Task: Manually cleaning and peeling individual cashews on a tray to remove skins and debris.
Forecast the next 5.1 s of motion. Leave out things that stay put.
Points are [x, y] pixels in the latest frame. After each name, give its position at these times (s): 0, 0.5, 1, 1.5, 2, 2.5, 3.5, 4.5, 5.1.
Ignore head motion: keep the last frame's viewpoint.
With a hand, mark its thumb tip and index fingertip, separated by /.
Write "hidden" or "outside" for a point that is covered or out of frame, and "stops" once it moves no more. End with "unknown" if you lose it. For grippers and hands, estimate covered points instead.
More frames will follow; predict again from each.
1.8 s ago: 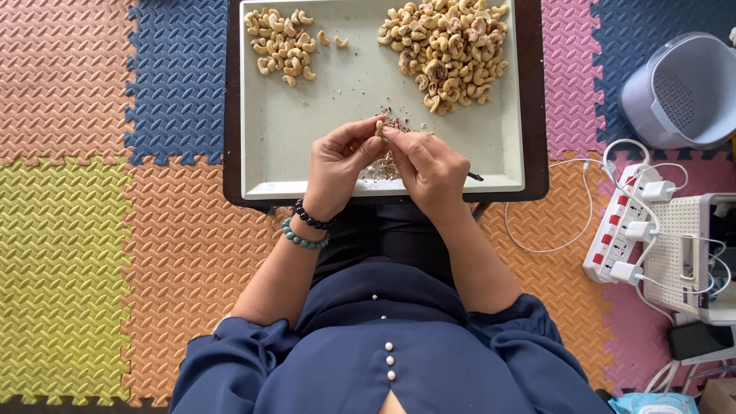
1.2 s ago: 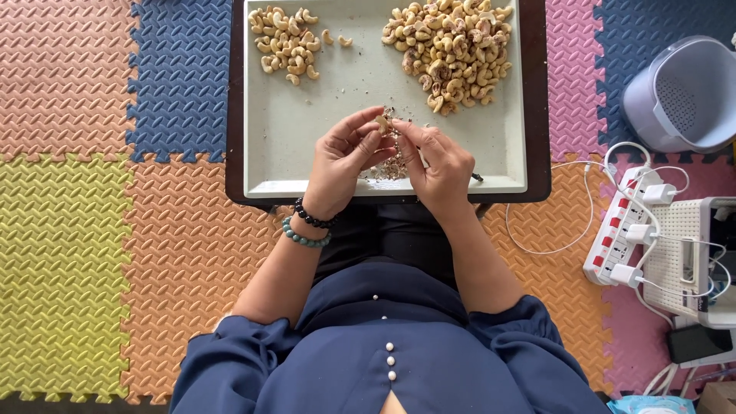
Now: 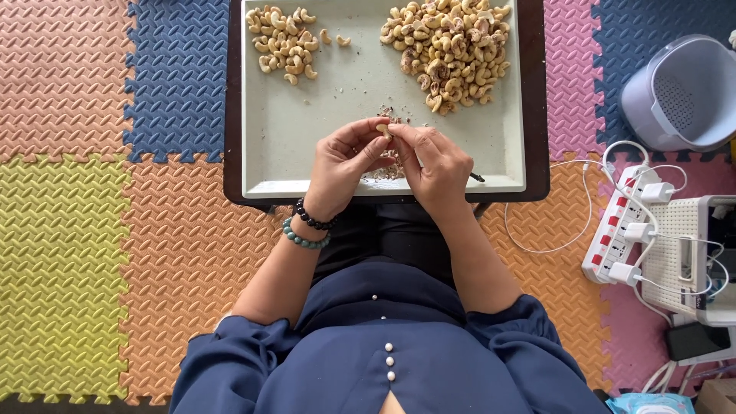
small black-handled peeling knife: [434, 154] [433, 154] [431, 153] [432, 153] [432, 154] [431, 156] [430, 154] [470, 143] [472, 148]
left hand: [383, 139]/[384, 121] [383, 139]/[383, 120] [381, 135]/[378, 116] [384, 136]/[380, 117] [384, 138]/[380, 118] [383, 138]/[381, 112] [371, 128]/[386, 122] [374, 26]/[381, 31] [384, 63]/[395, 50]
right hand: [395, 136]/[389, 128] [398, 134]/[390, 126] [397, 139]/[389, 130] [397, 137]/[390, 128] [396, 137]/[390, 129] [397, 139]/[390, 130] [398, 137]/[391, 127] [453, 127]/[453, 111] [452, 132]/[452, 116]

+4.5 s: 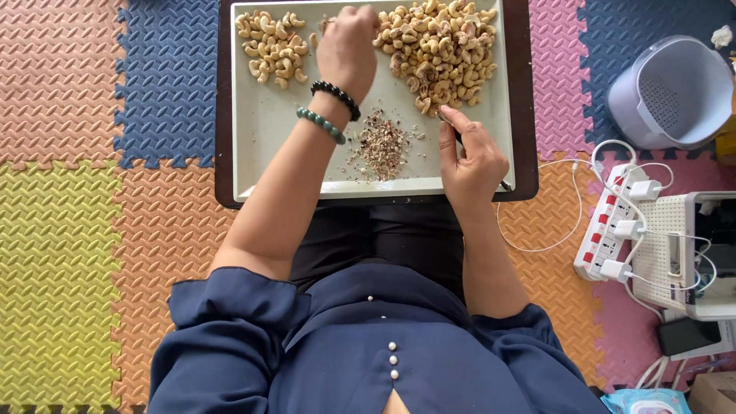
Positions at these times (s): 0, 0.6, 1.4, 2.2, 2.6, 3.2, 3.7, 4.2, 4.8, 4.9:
small black-handled peeling knife: [462, 140] [464, 146] [416, 154] [420, 154] [416, 154] [417, 152] stops
left hand: [365, 24]/[372, 29] [375, 61]/[386, 47] [368, 139]/[368, 115] [375, 143]/[369, 117] [365, 136]/[363, 119] [361, 134]/[365, 122] [370, 139]/[369, 114] [370, 142]/[371, 122] stops
right hand: [445, 125]/[444, 109] [444, 130]/[443, 113] [383, 138]/[379, 127] [379, 143]/[371, 137] [378, 140]/[374, 128] [384, 136]/[378, 122] stops

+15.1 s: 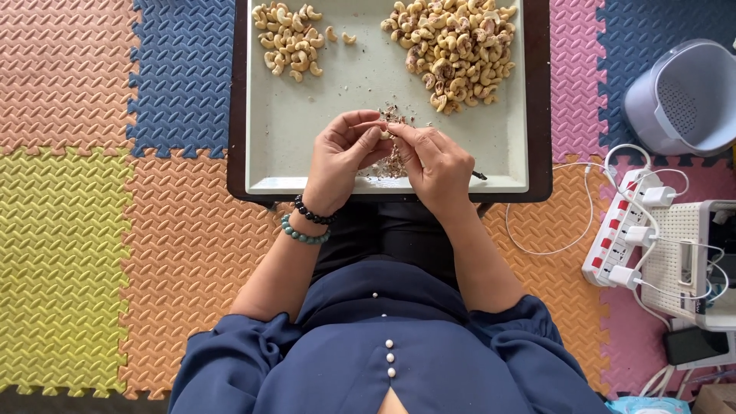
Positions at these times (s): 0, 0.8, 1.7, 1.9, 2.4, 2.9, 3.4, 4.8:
small black-handled peeling knife: [435, 154] [433, 151] [432, 152] [433, 152] [433, 153] [434, 152] [435, 154] [470, 150]
left hand: [375, 128]/[376, 115] [389, 142]/[383, 132] [390, 144]/[370, 107] [389, 142]/[376, 114] [389, 143]/[378, 118] [390, 143]/[378, 118] [392, 144]/[381, 119] [383, 39]/[384, 41]
right hand: [397, 138]/[390, 129] [398, 135]/[391, 123] [395, 142]/[389, 130] [394, 143]/[387, 132] [397, 141]/[389, 131] [398, 137]/[390, 129] [400, 135]/[393, 127] [440, 128]/[439, 113]

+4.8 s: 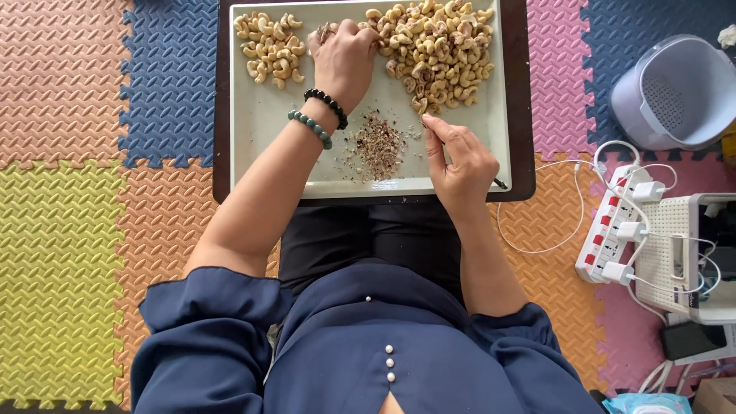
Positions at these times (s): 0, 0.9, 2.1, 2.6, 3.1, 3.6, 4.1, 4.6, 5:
small black-handled peeling knife: [460, 151] [418, 148] [425, 155] stops
cashew nut: hidden [375, 126] [376, 138] [374, 136] [372, 133] [373, 135] [377, 137] [375, 133] [381, 141]
left hand: [373, 39]/[374, 41] [375, 138]/[376, 112] [373, 145]/[373, 128] [372, 145]/[374, 128] [372, 148]/[368, 121] [373, 149]/[370, 123] [375, 148]/[374, 127] [372, 143]/[371, 122] [377, 148]/[379, 129]
right hand: [429, 130]/[427, 114] [386, 135]/[380, 115] [388, 142]/[380, 129] [390, 141]/[380, 131] [385, 145]/[377, 137] [384, 146]/[377, 135] [386, 142]/[380, 138] stops

